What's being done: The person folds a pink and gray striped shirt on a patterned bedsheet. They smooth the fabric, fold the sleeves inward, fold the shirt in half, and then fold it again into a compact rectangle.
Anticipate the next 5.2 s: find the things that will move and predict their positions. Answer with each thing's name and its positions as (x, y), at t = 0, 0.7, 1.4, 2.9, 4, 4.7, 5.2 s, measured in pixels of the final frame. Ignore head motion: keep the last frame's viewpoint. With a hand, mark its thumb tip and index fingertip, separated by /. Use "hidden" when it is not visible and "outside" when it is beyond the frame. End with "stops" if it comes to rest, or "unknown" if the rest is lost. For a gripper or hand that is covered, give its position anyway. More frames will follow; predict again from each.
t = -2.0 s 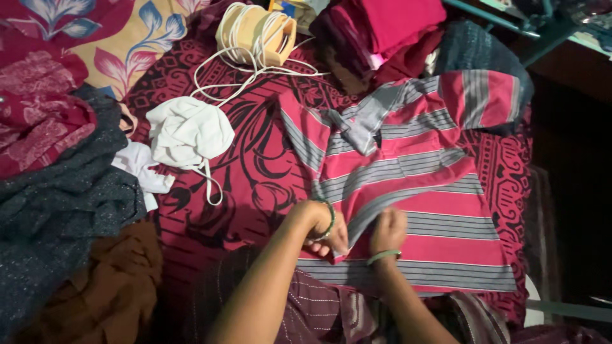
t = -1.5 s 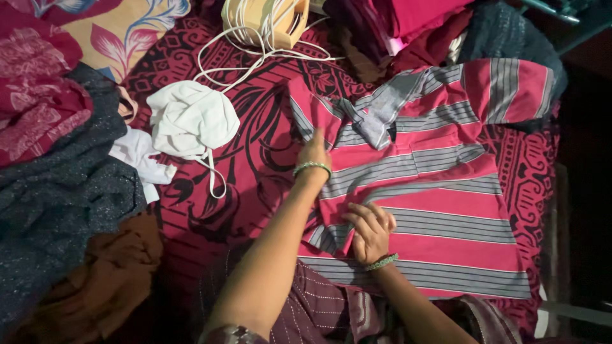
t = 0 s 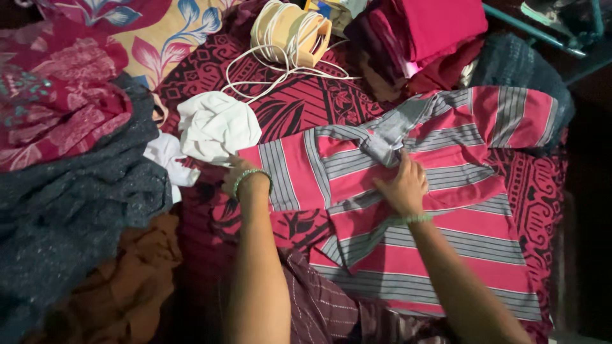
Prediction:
pink and gray striped polo shirt: (416, 196) (425, 185) stops
left hand: (254, 169)/(230, 163) (269, 151)/(260, 159) (269, 179)/(259, 146) (270, 167)/(262, 162) (279, 184)/(263, 155) (309, 177)/(276, 152) (310, 179)/(272, 154)
right hand: (375, 180)/(400, 155) (322, 145)/(322, 121) (340, 139)/(361, 118) (260, 181)/(256, 145) (312, 141)/(316, 111) (345, 167)/(342, 145) (360, 138)/(367, 113)

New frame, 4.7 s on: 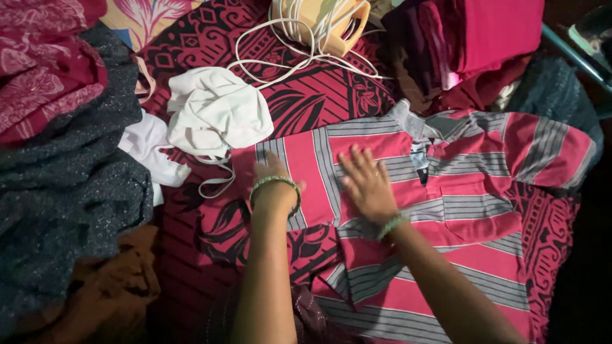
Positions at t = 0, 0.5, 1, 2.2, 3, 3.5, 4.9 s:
left hand: (302, 186)/(266, 150) (302, 190)/(260, 152) (301, 177)/(272, 148) (273, 178)/(256, 154) (283, 170)/(254, 148) (271, 168)/(266, 153) (258, 190)/(256, 160)
right hand: (343, 180)/(343, 153) (363, 147)/(374, 120) (374, 183)/(382, 154) (333, 153)/(336, 117) (273, 182)/(265, 155) (346, 136)/(370, 112) (342, 206)/(358, 176)

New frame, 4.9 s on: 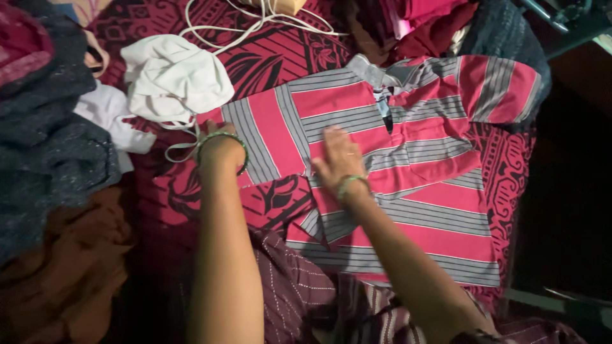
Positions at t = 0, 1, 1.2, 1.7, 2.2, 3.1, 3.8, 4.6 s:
pink and gray striped polo shirt: (394, 164) (394, 164) (394, 164) (394, 164) (394, 164) (394, 164) (373, 175) (343, 253)
left hand: (232, 152)/(228, 124) (245, 156)/(234, 125) (244, 151)/(234, 125) (246, 130)/(240, 106) (234, 147)/(225, 132) (294, 178)/(312, 146) (295, 191)/(310, 189) (243, 316)/(272, 288)
right hand: (317, 162)/(330, 133) (327, 125)/(338, 95) (340, 185)/(347, 153) (315, 95)/(319, 71) (228, 134)/(226, 98) (341, 143)/(346, 123) (449, 207)/(459, 190) (439, 319)/(425, 310)

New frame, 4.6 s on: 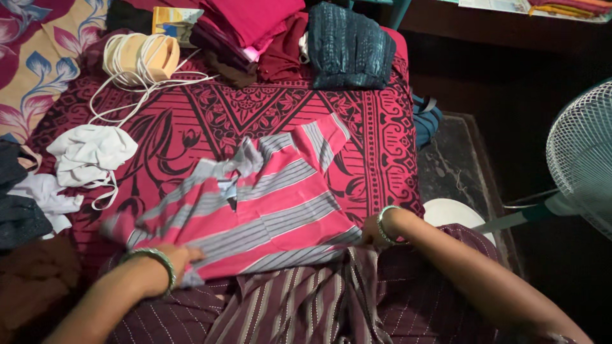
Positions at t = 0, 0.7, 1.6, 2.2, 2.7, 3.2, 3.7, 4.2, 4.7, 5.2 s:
pink and gray striped polo shirt: (253, 215) (254, 215) (257, 199) (255, 195) (253, 197) (256, 199) (257, 203) (255, 194) stops
left hand: (172, 275)/(201, 256) (318, 234)/(319, 214) (260, 156)/(244, 150) (248, 149)/(233, 131) (237, 158)/(219, 123) (323, 219)/(326, 193) (333, 207)/(326, 192) (266, 200)/(241, 162) (272, 205)/(242, 163) (273, 203)/(244, 162)
right hand: (380, 245)/(371, 246) (335, 204)/(333, 182) (337, 138)/(348, 136) (344, 127)/(342, 126) (347, 134)/(364, 132) (337, 118)/(351, 114) (334, 109)/(348, 96) (255, 177)/(250, 153) (310, 130)/(310, 116) (264, 127)/(270, 124)

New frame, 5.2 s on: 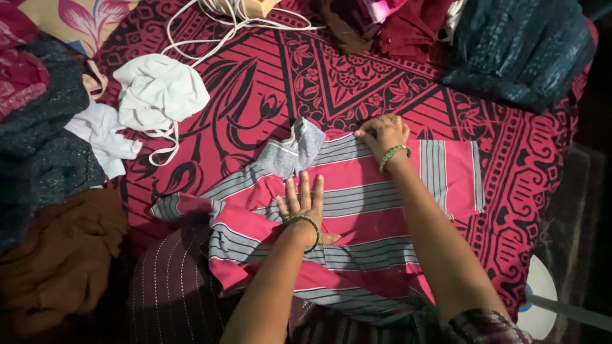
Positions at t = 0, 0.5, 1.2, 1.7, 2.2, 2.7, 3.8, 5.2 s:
right hand: (354, 133)/(362, 130) (321, 149)/(340, 122) (336, 198)/(344, 160) (353, 200)/(366, 162) (355, 158)/(366, 127) (428, 150)/(449, 124) (410, 166)/(431, 139) (418, 157)/(447, 143)

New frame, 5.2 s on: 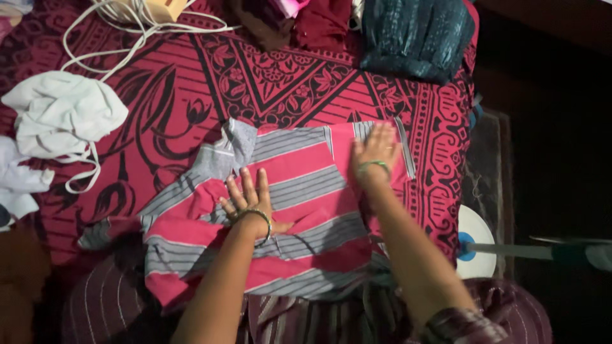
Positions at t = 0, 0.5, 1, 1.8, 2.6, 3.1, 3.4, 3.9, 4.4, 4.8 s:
left hand: (291, 231)/(259, 169) (290, 230)/(259, 167) (341, 208)/(336, 172) (306, 172)/(284, 146) (302, 172)/(284, 145) (309, 163)/(297, 138) (290, 163)/(272, 136) (314, 179)/(300, 152) (351, 214)/(343, 182) (318, 178)/(311, 152)
right hand: (357, 136)/(381, 119) (340, 159)/(351, 131) (369, 153)/(386, 126) (366, 160)/(382, 133) (365, 171)/(380, 145) stops

